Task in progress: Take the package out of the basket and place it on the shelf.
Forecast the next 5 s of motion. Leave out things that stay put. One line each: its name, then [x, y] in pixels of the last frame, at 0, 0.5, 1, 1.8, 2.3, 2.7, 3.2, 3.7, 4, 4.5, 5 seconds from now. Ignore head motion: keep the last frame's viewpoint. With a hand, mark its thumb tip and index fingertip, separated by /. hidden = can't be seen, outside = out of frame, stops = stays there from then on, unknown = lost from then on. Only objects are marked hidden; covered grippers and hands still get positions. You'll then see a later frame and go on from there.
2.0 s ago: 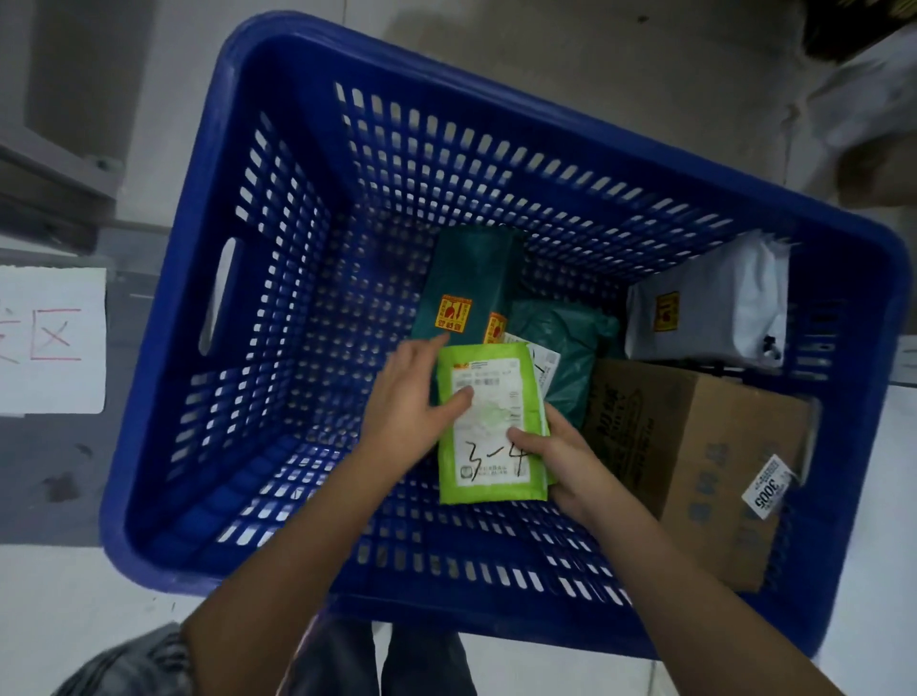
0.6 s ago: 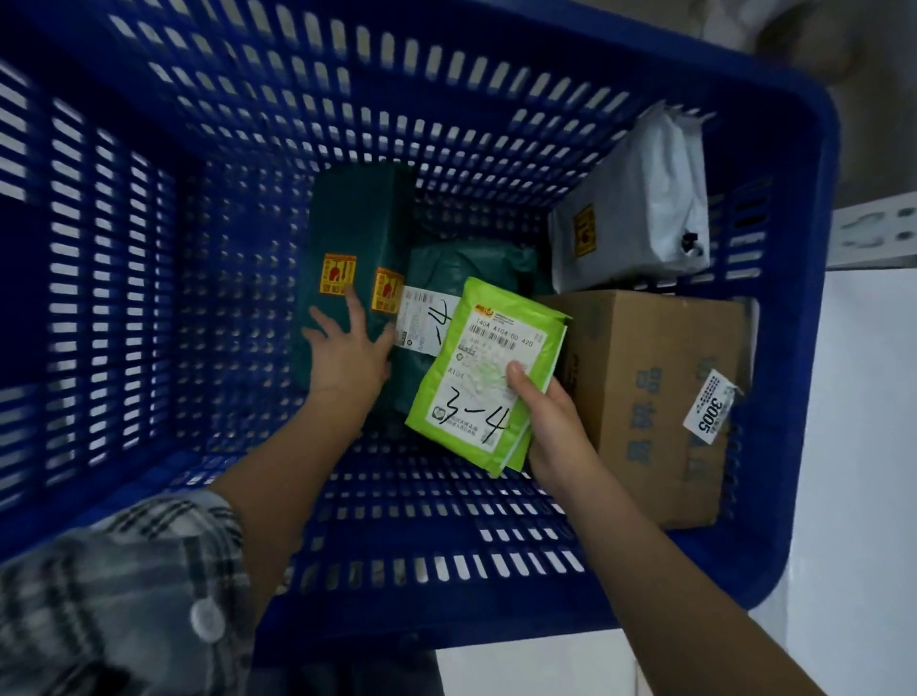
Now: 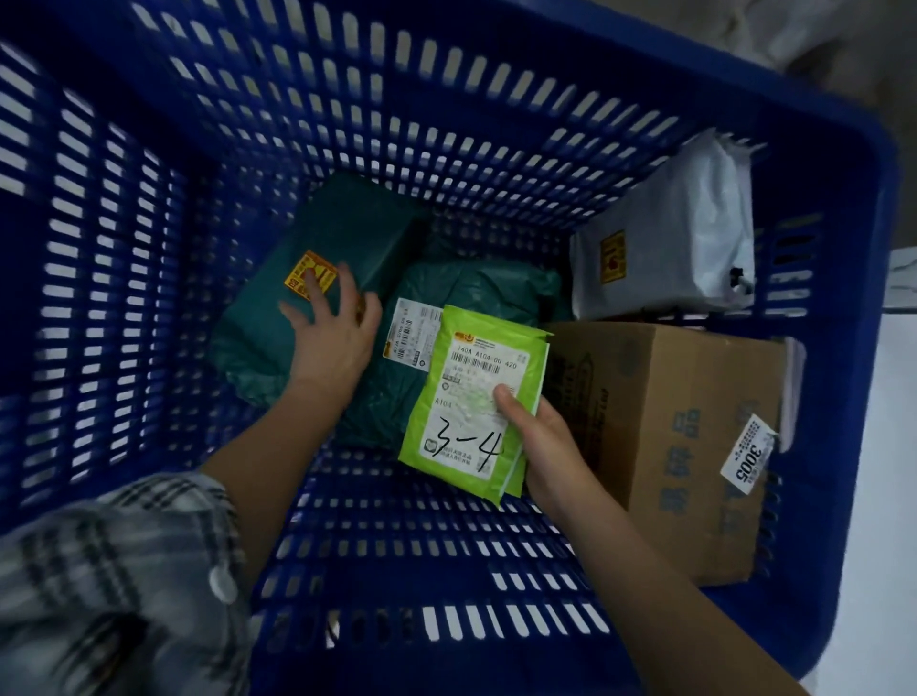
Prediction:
lime green mailer marked 3-4: [476, 403] [466, 411] [483, 405] outside hidden hidden hidden hidden hidden hidden hidden
dark green package marked 4-3: [318, 287] [332, 306] [283, 366] hidden hidden hidden hidden hidden hidden hidden hidden
left hand: [350, 340]/[360, 289] [340, 345]/[307, 277] [219, 368]/[263, 313] unknown

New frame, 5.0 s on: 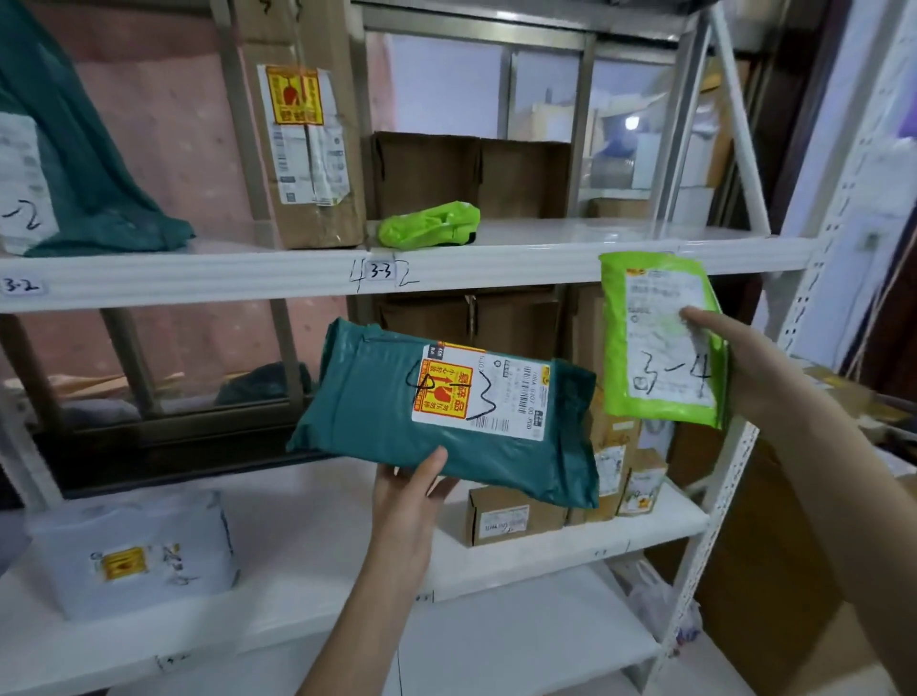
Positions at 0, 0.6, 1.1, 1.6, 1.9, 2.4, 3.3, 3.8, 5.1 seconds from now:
lime green mailer marked 3-4: [662, 339] [614, 264] [630, 210] [672, 210] [665, 225] [693, 221] [693, 221] hidden hidden
dark green package marked 4-3: [447, 413] [493, 348] [506, 319] [560, 315] [556, 315] [567, 298] [491, 362] [360, 440] [369, 536]
left hand: [444, 453]/[420, 416] [504, 371]/[475, 338] [584, 333]/[515, 312] [678, 324]/[586, 306] [622, 332]/[603, 306] [634, 324]/[599, 294] [462, 367]/[425, 352] [294, 465]/[280, 429] [298, 550]/[304, 532]
right hand: [679, 309]/[660, 318] [635, 240]/[620, 246] [650, 191]/[645, 196] [691, 196]/[692, 198] [681, 209]/[693, 216] [737, 210]/[728, 218] [589, 348]/[587, 322] [412, 441]/[417, 408] [404, 530]/[411, 516]

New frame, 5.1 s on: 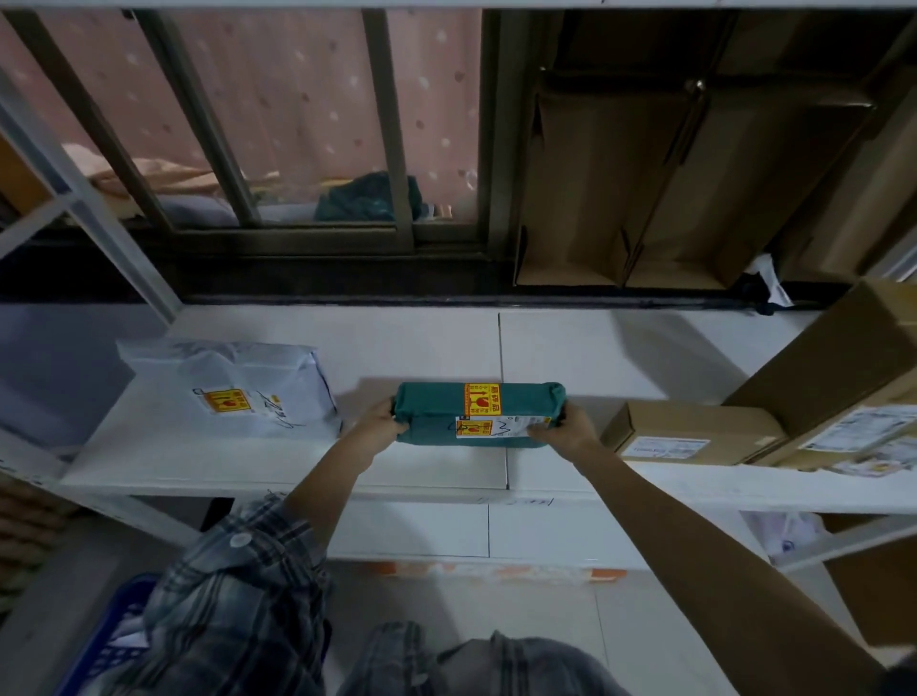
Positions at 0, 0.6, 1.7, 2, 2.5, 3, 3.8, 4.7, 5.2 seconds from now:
light gray package marked 2-3: [129, 631] [129, 631] [129, 631] [129, 631] [129, 631] [129, 631] [129, 631] [138, 633] [132, 654]
left hand: [403, 431]/[411, 407] [402, 433]/[406, 405] [402, 457]/[385, 444] [351, 505]/[339, 498] outside outside outside [148, 631]/[142, 645] [145, 655]/[126, 681]
right hand: [531, 433]/[538, 414] [528, 442]/[535, 421] [513, 488]/[529, 485] [394, 518]/[406, 494] [239, 692]/[239, 648] outside/[185, 682] [98, 679]/[112, 657] [164, 630]/[174, 607] [151, 678]/[138, 685]

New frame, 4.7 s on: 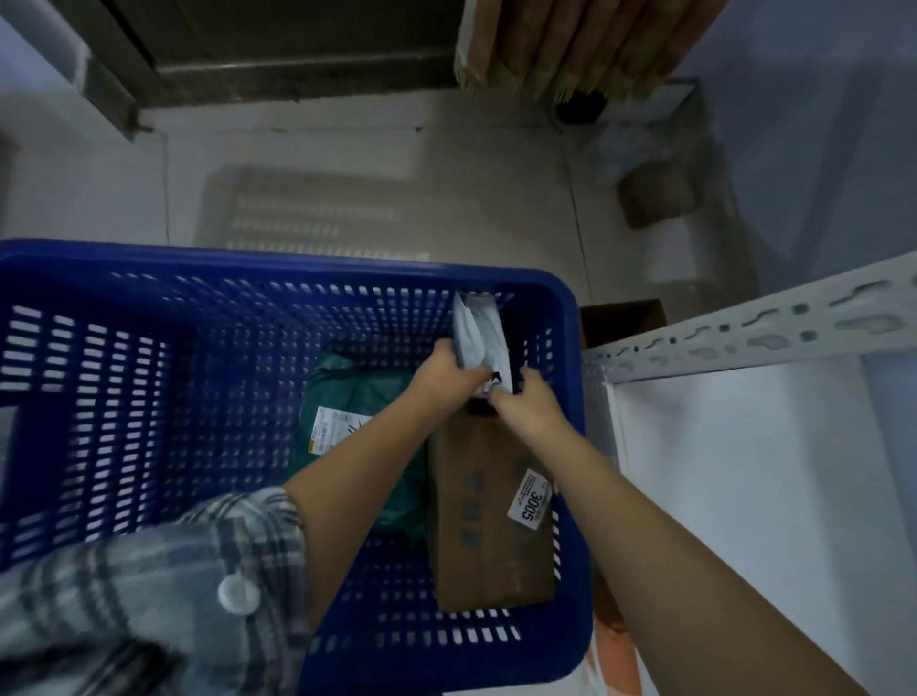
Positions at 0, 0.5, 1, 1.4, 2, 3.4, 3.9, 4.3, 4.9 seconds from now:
light gray package marked 2-3: [481, 342] [451, 345] [368, 358] [360, 344] [344, 508] hidden hidden hidden hidden
left hand: [492, 367]/[462, 350] [452, 367]/[413, 350] [305, 378]/[291, 377] [216, 414]/[259, 367] unknown
right hand: [492, 384]/[517, 365] [432, 429]/[418, 402] [497, 377]/[525, 369] [500, 377]/[493, 346] [815, 650]/[738, 593] unknown

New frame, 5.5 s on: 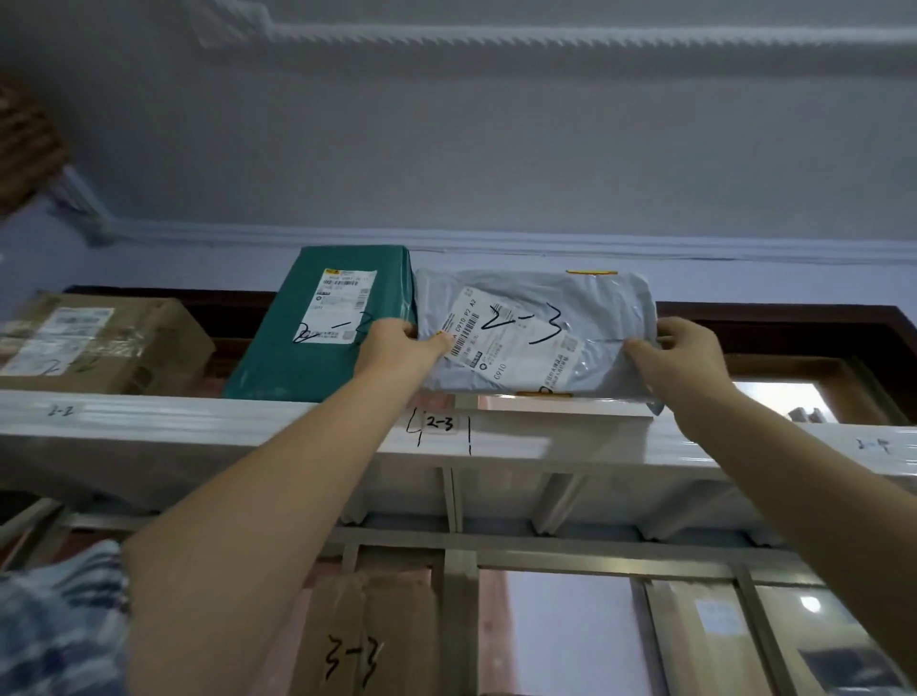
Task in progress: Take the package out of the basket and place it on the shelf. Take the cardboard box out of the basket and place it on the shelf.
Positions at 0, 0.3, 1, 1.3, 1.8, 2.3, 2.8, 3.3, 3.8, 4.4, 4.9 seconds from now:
light gray package marked 2-3: [534, 334] [551, 356] [528, 369] [528, 368] [547, 371] [547, 371] [547, 371] hidden hidden hidden hidden
left hand: [450, 333]/[440, 344] [466, 354]/[448, 351] [443, 361]/[420, 368] [434, 363]/[408, 365] [409, 399]/[389, 381] [195, 491]/[196, 461] outside unknown
right hand: [631, 340]/[625, 338] [647, 356]/[641, 359] [620, 373]/[631, 373] [617, 377]/[634, 377] [480, 450]/[480, 394] [197, 500]/[223, 445] outside unknown

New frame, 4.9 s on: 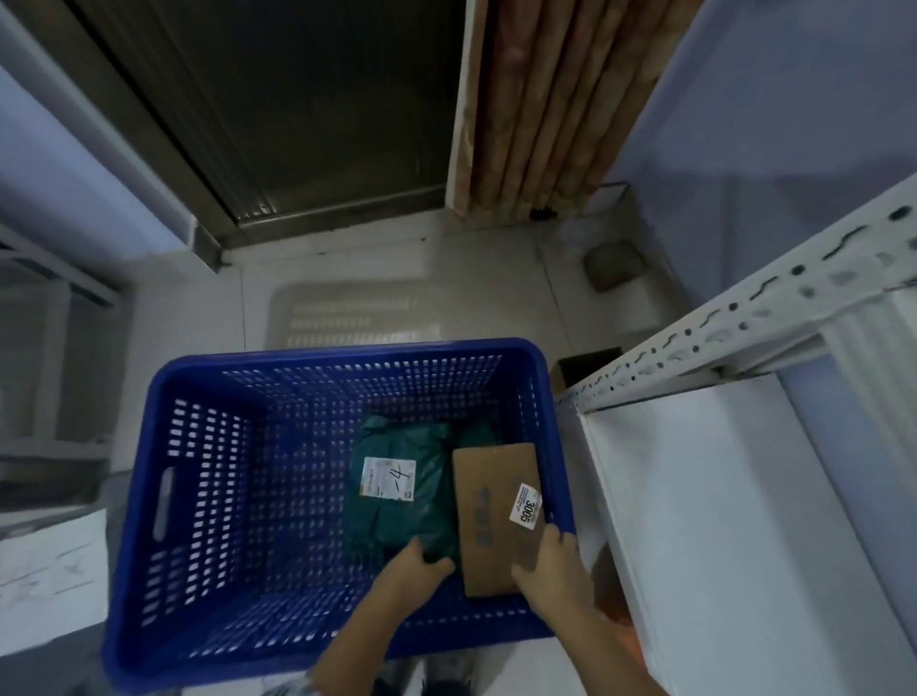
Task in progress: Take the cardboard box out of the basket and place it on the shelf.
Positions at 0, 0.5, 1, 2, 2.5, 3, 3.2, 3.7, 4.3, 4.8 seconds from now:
brown CHULV cardboard box: [499, 517] [499, 517] [498, 514] [456, 513] [436, 512] [427, 507] [402, 494] [388, 511] [420, 509] [440, 503]
left hand: [454, 559]/[436, 548] [462, 545]/[441, 529] [461, 541]/[453, 532] [407, 484]/[406, 502] [373, 474]/[389, 501] [366, 480]/[368, 488] [386, 507]/[330, 440] [425, 597]/[399, 476] [400, 572]/[389, 467] [365, 482]/[372, 453]
right hand: [509, 560]/[537, 531] [476, 553]/[545, 502] [451, 543]/[538, 495] [497, 557]/[531, 487] [506, 560]/[512, 500] [477, 521]/[493, 501] [494, 494]/[509, 475] [460, 430]/[461, 469] [480, 533]/[465, 532] [513, 571]/[505, 514]

